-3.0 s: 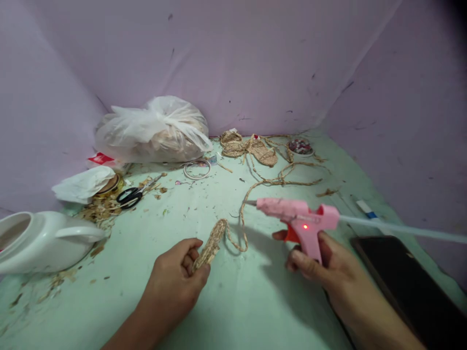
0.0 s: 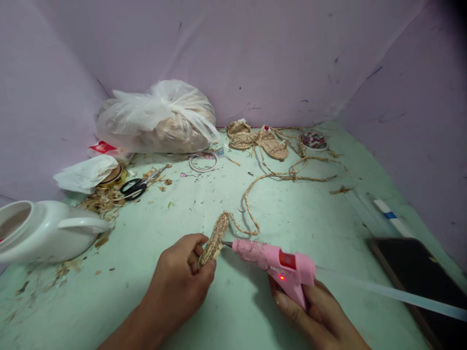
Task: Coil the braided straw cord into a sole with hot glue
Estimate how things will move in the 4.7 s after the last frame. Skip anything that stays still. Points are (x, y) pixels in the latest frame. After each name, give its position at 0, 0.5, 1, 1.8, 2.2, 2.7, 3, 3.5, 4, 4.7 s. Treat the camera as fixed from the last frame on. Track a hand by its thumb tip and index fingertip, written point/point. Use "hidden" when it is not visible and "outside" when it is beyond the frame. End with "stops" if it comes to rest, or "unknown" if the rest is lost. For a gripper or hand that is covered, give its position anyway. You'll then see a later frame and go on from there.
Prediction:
pink hot glue gun: hidden (281, 257) (277, 255) (277, 253) (277, 242) (275, 233) (272, 230) (275, 243) (300, 233) (295, 197)
coiled braided straw sole: (215, 240) (214, 240) (214, 239) (213, 239) (214, 239) (213, 239) (214, 239) (213, 239) (213, 239) (221, 260)
left hand: (211, 259)/(209, 247) (212, 258)/(209, 247) (212, 257)/(209, 246) (211, 257)/(208, 247) (211, 257)/(208, 247) (211, 257)/(209, 246) (211, 259)/(208, 247) (210, 257)/(208, 246) (210, 256)/(207, 245) (192, 244)/(201, 237)

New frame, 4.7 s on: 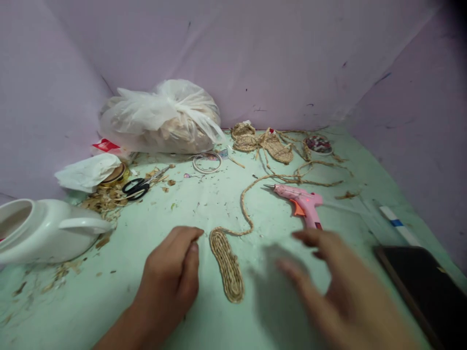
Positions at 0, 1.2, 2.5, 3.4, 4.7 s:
left hand: (197, 248)/(206, 240) (194, 258)/(206, 268) (206, 279)/(210, 267) (218, 277)/(223, 268) (200, 274)/(208, 267)
right hand: (280, 262)/(288, 240) (257, 273)/(241, 258) (259, 270)/(225, 249) (252, 279)/(235, 268) (236, 273)/(226, 261)

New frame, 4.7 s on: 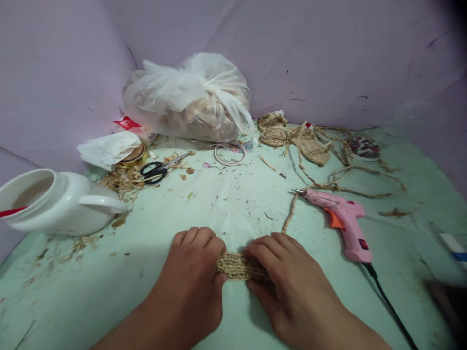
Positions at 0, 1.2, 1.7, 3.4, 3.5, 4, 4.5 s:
coiled braided straw sole: (241, 266) (258, 271) (256, 270) (248, 267) (247, 267) (254, 272) (252, 273)
left hand: (215, 273)/(224, 266) (243, 276)/(244, 274) (235, 268)/(249, 218) unknown
right hand: (256, 280)/(244, 264) (267, 289)/(263, 255) (259, 287)/(265, 257) (278, 268)/(260, 266) (275, 270)/(261, 270) (266, 285)/(258, 271) (263, 289)/(251, 267)

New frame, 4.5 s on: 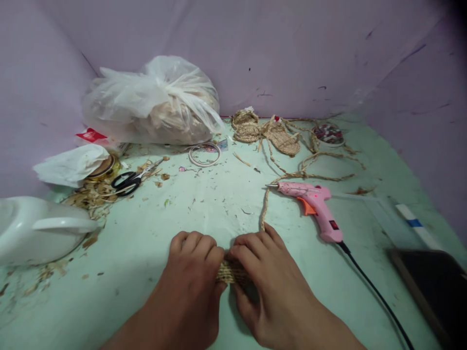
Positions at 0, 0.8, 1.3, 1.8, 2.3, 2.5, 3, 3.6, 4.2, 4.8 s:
coiled braided straw sole: (230, 272) (230, 271) (229, 273) (226, 282) (227, 284) (224, 283) (225, 280) (238, 276) (233, 271) (234, 268)
left hand: (214, 280)/(223, 275) (218, 289)/(224, 277) (216, 286)/(223, 272) (186, 280)/(200, 231) (182, 280)/(193, 242) (193, 297)/(208, 265) (209, 290)/(216, 261) (227, 285)/(231, 271) (212, 274)/(227, 234) (213, 265)/(227, 249)
right hand: (239, 286)/(228, 267) (235, 283)/(228, 266) (239, 283)/(231, 265) (267, 292)/(244, 257) (269, 299)/(240, 264) (262, 298)/(240, 271) (255, 293)/(243, 276) (260, 292)/(245, 275) (268, 255)/(249, 256) (268, 255)/(248, 254)

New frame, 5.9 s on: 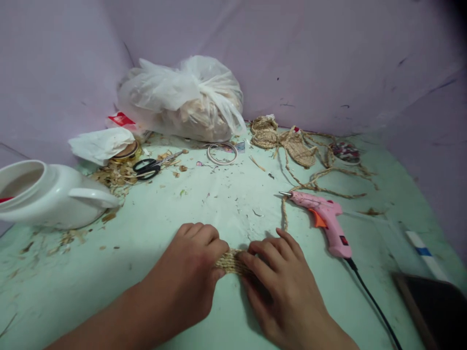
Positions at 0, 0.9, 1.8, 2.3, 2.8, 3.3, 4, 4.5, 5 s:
coiled braided straw sole: (231, 262) (232, 261) (235, 263) (229, 259) (228, 259) (229, 258) (229, 259) (232, 257) (243, 264)
left hand: (216, 264)/(225, 264) (222, 272)/(225, 265) (227, 271)/(230, 266) (203, 245)/(210, 230) (204, 246)/(201, 241) (213, 246)/(212, 238) (213, 265)/(222, 257) (223, 265)/(233, 243) (233, 269)/(240, 255)
right hand: (248, 277)/(238, 262) (246, 276)/(234, 258) (242, 270)/(233, 258) (242, 271)/(234, 254) (240, 271)/(232, 257) (242, 272)/(233, 257) (242, 269)/(232, 254) (241, 269)/(236, 237) (308, 242)/(301, 219)

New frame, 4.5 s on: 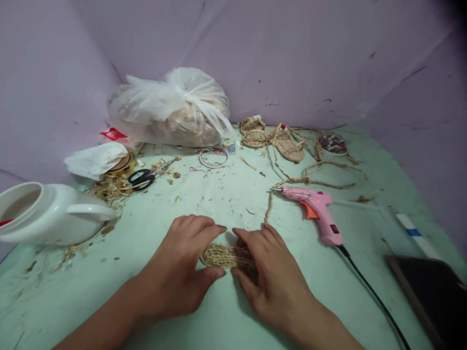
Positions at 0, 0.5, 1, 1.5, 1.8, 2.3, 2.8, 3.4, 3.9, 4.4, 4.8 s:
pink hot glue gun: (315, 202) (315, 202) (319, 201) (352, 274) (352, 277) (344, 280) (327, 286) (327, 285) (321, 280) (315, 276) (312, 274)
coiled braided straw sole: (228, 257) (240, 262) (236, 266) (238, 272) (239, 270) (239, 269) (239, 270) (240, 272) stops
left hand: (219, 265)/(228, 243) (230, 268)/(236, 254) (222, 272)/(229, 264) (216, 268)/(236, 258) (216, 267)/(234, 256) (215, 266)/(234, 255) (214, 265)/(233, 256) (213, 265)/(236, 257) stops
right hand: (238, 267)/(231, 237) (299, 235)/(291, 213) (320, 222)/(319, 221) (342, 305)/(334, 302) (347, 308)/(324, 289) (348, 303)/(325, 286) (340, 314)/(322, 290) (337, 311)/(313, 285) (327, 304)/(303, 281) (320, 300)/(303, 293) (319, 299)/(304, 293)

